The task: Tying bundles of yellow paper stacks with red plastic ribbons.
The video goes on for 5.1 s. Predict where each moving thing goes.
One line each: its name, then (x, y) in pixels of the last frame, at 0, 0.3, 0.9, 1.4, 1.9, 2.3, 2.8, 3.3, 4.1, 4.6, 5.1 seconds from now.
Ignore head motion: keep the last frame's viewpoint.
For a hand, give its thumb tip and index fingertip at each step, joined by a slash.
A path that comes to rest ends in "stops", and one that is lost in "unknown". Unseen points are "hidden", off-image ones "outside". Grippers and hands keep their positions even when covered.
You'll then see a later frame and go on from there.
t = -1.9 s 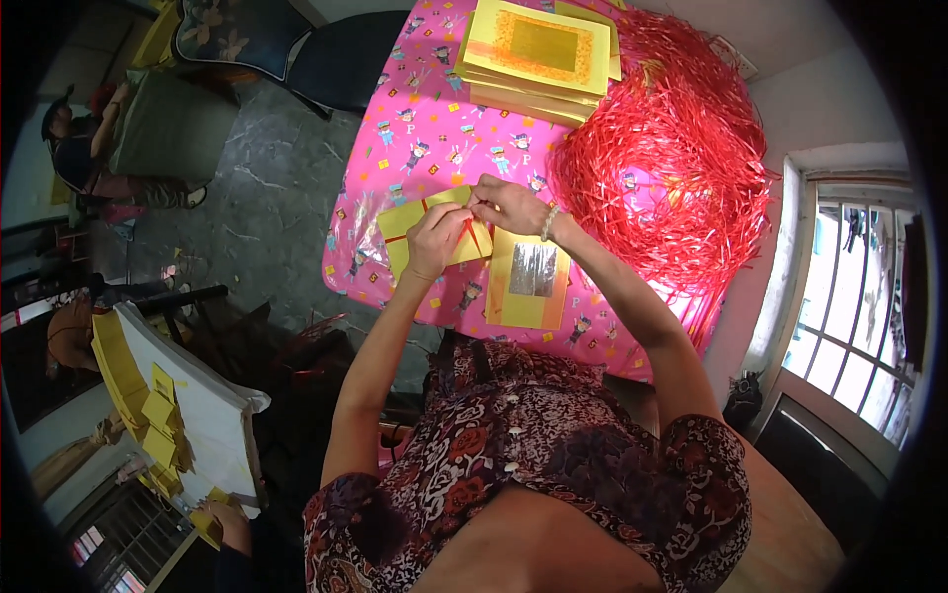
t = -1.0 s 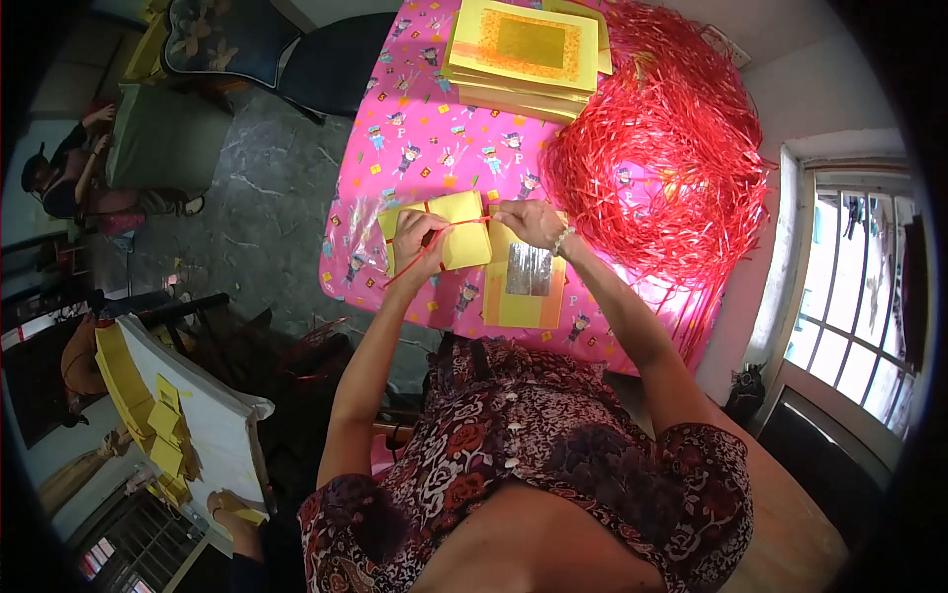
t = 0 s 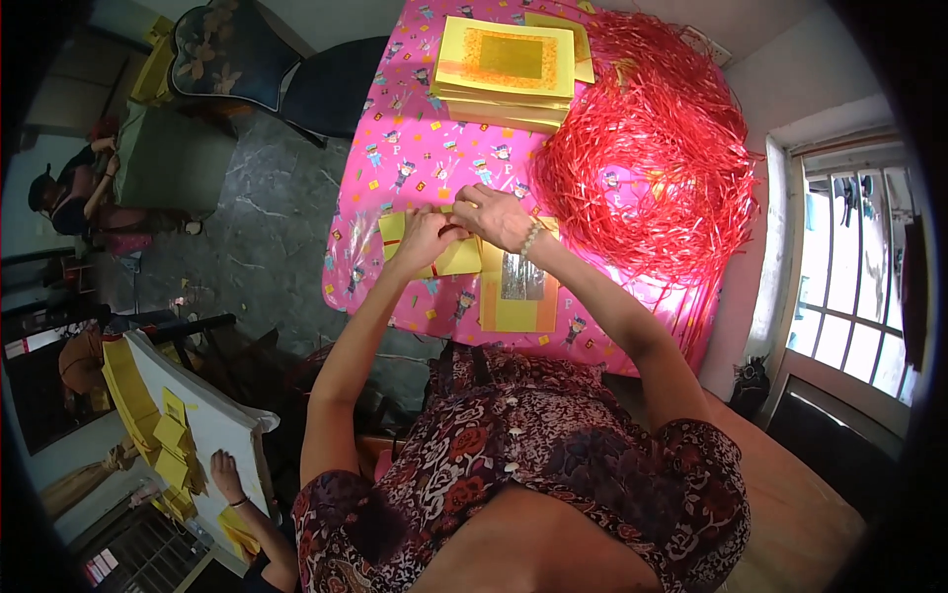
red ribbon tie: (449, 224) (461, 220) (468, 237) (465, 231) (457, 235) (459, 235) (438, 240) (419, 241) (423, 246) stops
left hand: (462, 231)/(455, 229) (460, 222)/(459, 221) (460, 234)/(459, 232) (449, 227)/(455, 224) (455, 233)/(453, 230) (453, 243)/(452, 240) (385, 241)/(384, 227) (390, 268)/(380, 248) (394, 236)/(377, 220) (400, 221)/(372, 205) (396, 222)/(381, 206)
right hand: (459, 227)/(459, 214) (476, 229)/(480, 221) (470, 220)/(463, 215) (467, 223)/(460, 218) (475, 228)/(474, 214) (484, 231)/(482, 217) (476, 220)/(491, 220) (455, 282)/(473, 233) (478, 207)/(477, 203) (425, 198)/(427, 172) (417, 214)/(420, 189)

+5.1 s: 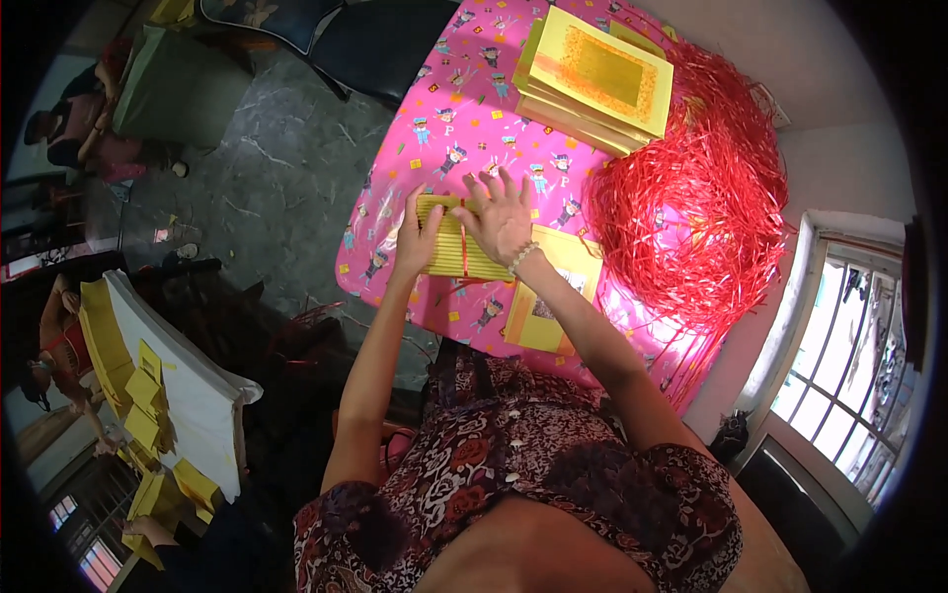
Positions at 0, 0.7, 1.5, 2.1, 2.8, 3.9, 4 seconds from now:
yellow paper bundle: (464, 239) (468, 235) (466, 232) (427, 179) (452, 178) stops
red ribbon tie: (464, 245) (465, 234) (464, 232) (427, 174) (446, 166) stops
left hand: (438, 209)/(424, 186) (422, 204)/(417, 191) (405, 217)/(434, 211) (363, 163)/(409, 183) (415, 262)/(408, 251) (574, 252)/(569, 249) (577, 248)/(570, 243)
right hand: (464, 206)/(472, 179) (527, 209)/(547, 196) (528, 213)/(509, 203) (471, 154)/(448, 165) (668, 250)/(681, 242) (678, 231)/(673, 239) (686, 230)/(678, 241)

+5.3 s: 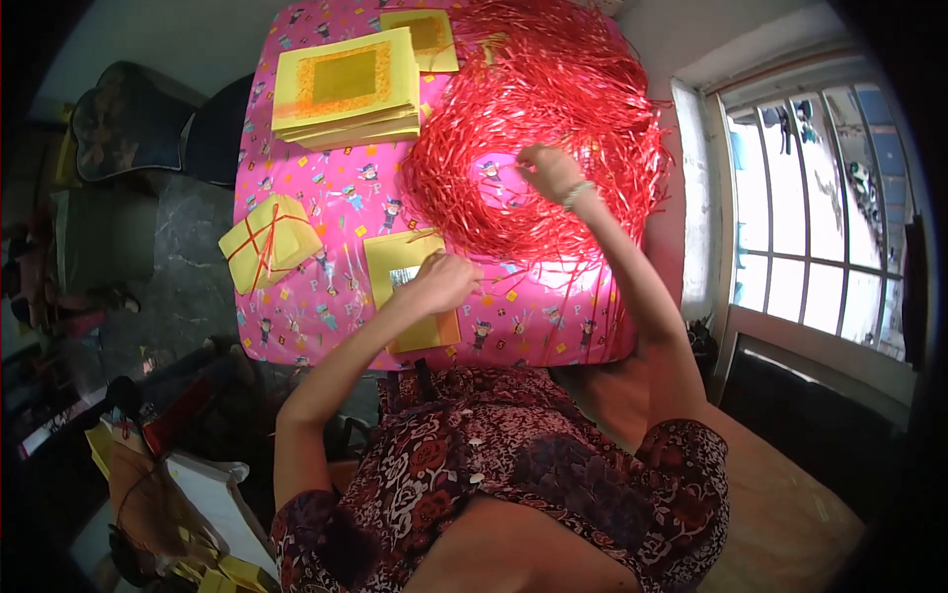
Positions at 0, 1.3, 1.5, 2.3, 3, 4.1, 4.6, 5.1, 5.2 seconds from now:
large bunch of red plastic ribbons: (541, 126) (541, 126) (541, 126) (541, 126) (541, 126) (542, 130) (546, 104) (542, 127) (535, 118)
red ribbon strand: (511, 166) (721, 77) (738, 45) (823, 76) hidden hidden hidden hidden hidden
left hand: (473, 286)/(484, 277) outside outside outside (462, 143)/(458, 118) (441, 174)/(463, 194) (458, 181)/(479, 183) (453, 183)/(467, 178) (434, 170)/(448, 167)
right hand: (518, 171)/(523, 162) outside unknown

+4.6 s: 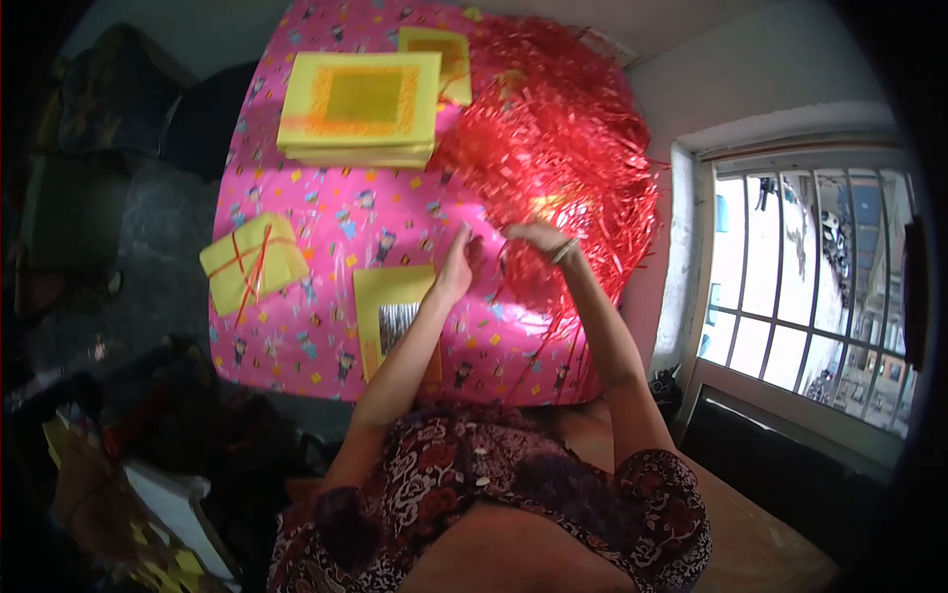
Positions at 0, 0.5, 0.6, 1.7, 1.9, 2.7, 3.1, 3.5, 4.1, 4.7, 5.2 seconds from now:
large bunch of red plastic ribbons: (551, 156) (579, 174) (592, 167) (585, 215) (610, 273) hidden outside outside outside outside outside
left hand: (462, 225)/(478, 226) (461, 229)/(474, 225) (452, 218)/(464, 216) (416, 285)/(425, 280) (421, 329)/(430, 326) outside (183, 591)/(188, 588) outside/(207, 585) outside/(240, 576) outside/(253, 571) (309, 580)/(302, 553)
right hand: (505, 234)/(496, 229) (494, 262)/(496, 229) (557, 203)/(552, 189) (662, 111)/(674, 111) (734, 61)/(737, 70) unknown

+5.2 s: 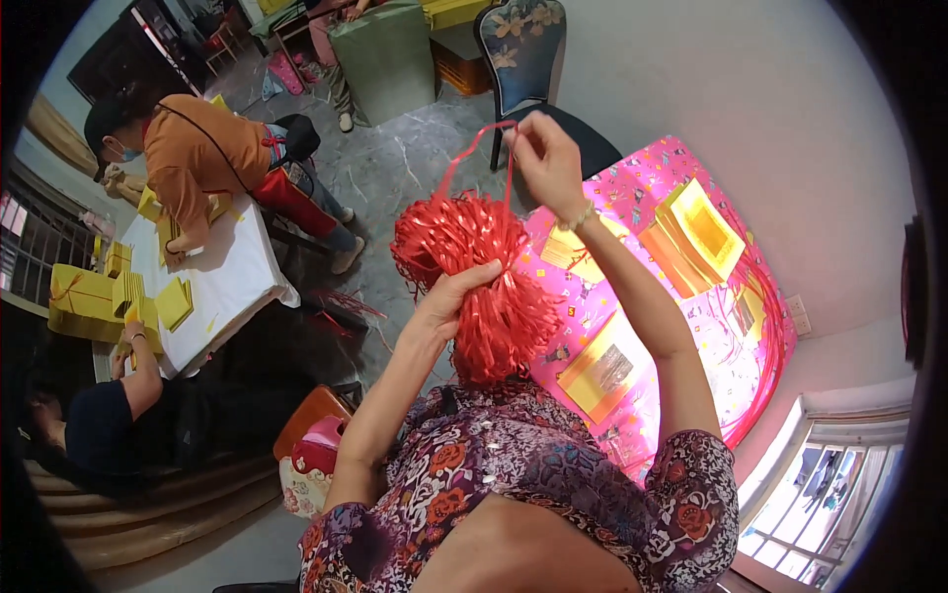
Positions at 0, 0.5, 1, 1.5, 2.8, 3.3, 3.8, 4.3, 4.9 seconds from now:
large bunch of red plastic ribbons: (474, 282) (477, 293) (486, 303) (478, 298) (382, 315) (430, 315) (446, 328) (468, 326) (455, 308)
red ribbon strand: (496, 127) (540, 113) (562, 132) (583, 148) (590, 66) (372, 200) (373, 294) (362, 327) hidden
left hand: (489, 262)/(502, 255) (482, 285)/(494, 277) (462, 279)/(497, 270) (463, 270)/(471, 275) (392, 283)/(391, 282) (436, 306)/(445, 292) (459, 299)/(467, 308) (482, 293)/(490, 302) (450, 266)/(461, 280)
right hand: (509, 138)/(520, 141) (545, 85)/(553, 90) (563, 92)/(562, 101) (600, 98)/(597, 106) (590, 143)/(588, 151) (372, 239)/(382, 242) (390, 276)/(396, 267) (396, 280)/(406, 280) (488, 291)/(498, 275)

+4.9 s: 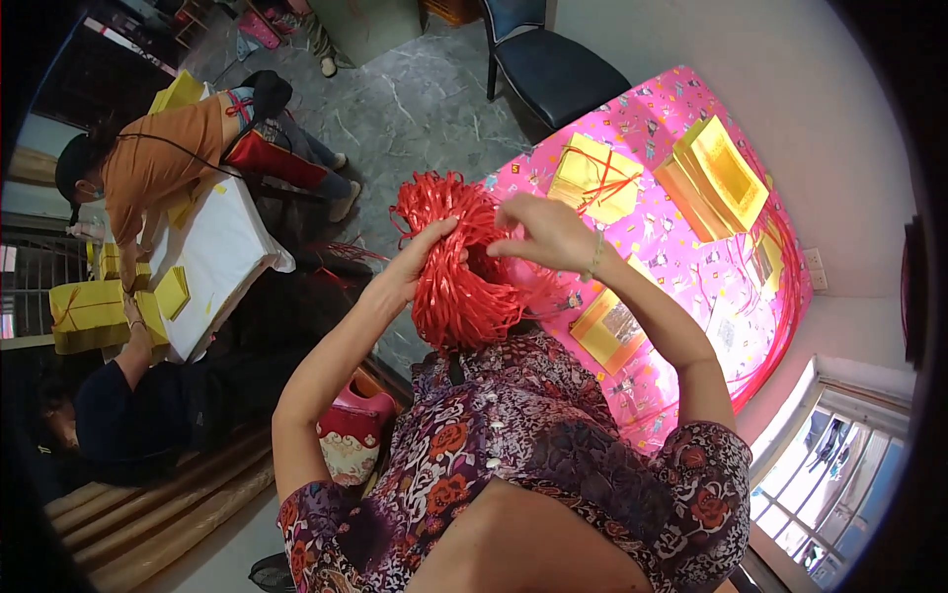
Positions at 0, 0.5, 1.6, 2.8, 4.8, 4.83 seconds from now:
large bunch of red plastic ribbons: (459, 264) (470, 273) (469, 278) (474, 296) (462, 281) (462, 281)
red ribbon strand: hidden hidden (471, 271) (477, 287) (476, 308) (477, 308)
left hand: (449, 218)/(463, 232) (493, 263)/(497, 263) (510, 298)/(518, 284) (526, 306)/(512, 280) (467, 287)/(466, 283) (473, 287)/(471, 284)
right hand: (494, 246)/(504, 227) (466, 294)/(454, 287) (509, 262)/(504, 255) (471, 273)/(477, 260) (522, 306)/(526, 308) (530, 295)/(536, 301)

